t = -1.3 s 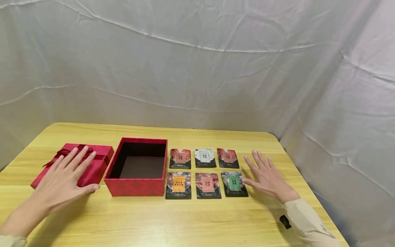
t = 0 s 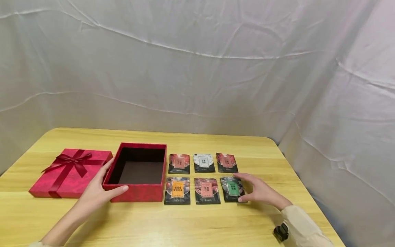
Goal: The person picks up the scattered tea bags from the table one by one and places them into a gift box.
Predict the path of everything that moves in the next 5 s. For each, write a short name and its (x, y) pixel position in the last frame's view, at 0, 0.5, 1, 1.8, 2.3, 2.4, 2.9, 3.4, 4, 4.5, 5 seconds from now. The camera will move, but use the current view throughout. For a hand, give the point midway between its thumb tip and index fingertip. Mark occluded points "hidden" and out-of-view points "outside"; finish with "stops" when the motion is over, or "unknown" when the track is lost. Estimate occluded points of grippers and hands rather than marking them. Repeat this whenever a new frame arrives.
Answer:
green-label tea bag: (233, 189) (233, 189) (233, 188) (232, 187) (232, 185) (232, 184) (228, 182) (223, 179) (215, 176) (211, 173) (206, 168)
right hand: (236, 186) (236, 188) (236, 189) (234, 187) (234, 184) (233, 184) (230, 181) (226, 179) (218, 176) (213, 173) (208, 168)

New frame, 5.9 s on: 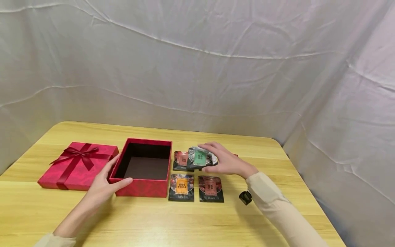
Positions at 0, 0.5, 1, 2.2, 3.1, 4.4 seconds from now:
green-label tea bag: (199, 158) (190, 152) (177, 150) (148, 155) (138, 164) (136, 171)
right hand: (201, 157) (191, 151) (178, 149) (147, 154) (137, 163) (135, 161)

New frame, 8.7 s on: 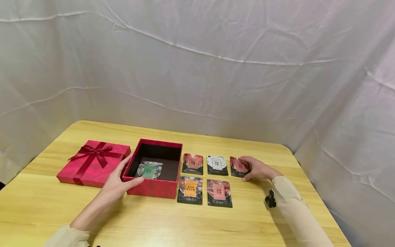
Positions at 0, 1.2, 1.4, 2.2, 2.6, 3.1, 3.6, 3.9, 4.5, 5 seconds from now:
red-label tea bag: (240, 167) (239, 168) (239, 168) (236, 169) (233, 170) (226, 171) (220, 171) (218, 170) (211, 169) (205, 168)
right hand: (241, 169) (239, 168) (239, 168) (237, 169) (232, 169) (225, 170) (220, 169) (217, 169) (210, 169) (205, 167)

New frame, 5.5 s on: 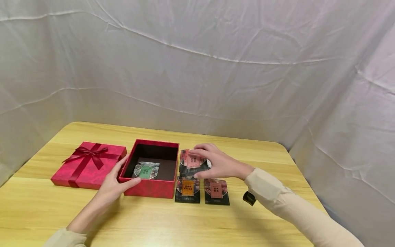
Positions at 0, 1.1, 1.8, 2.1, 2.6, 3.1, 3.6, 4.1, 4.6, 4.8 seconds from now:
red-label tea bag: (193, 163) (167, 158) (153, 158) (149, 162) (152, 163) (152, 163) (151, 172) stops
right hand: (193, 164) (166, 159) (150, 158) (148, 162) (150, 164) (149, 165) (153, 158) (164, 152) (184, 156) (192, 160)

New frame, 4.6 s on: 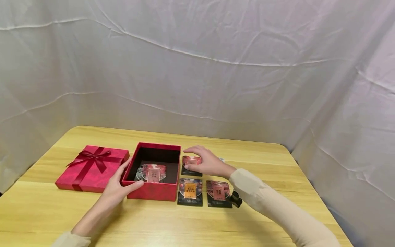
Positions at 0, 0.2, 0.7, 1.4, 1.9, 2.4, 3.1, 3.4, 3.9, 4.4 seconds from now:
pink-label tea bag: (218, 193) (218, 193) (218, 193) (218, 193) (218, 193) (220, 194) (221, 194) (221, 193) (222, 190) (220, 184)
right hand: (185, 158) (194, 162) (209, 172) (218, 189) (221, 195) (220, 195) (220, 195) (221, 194) (222, 191) (221, 186)

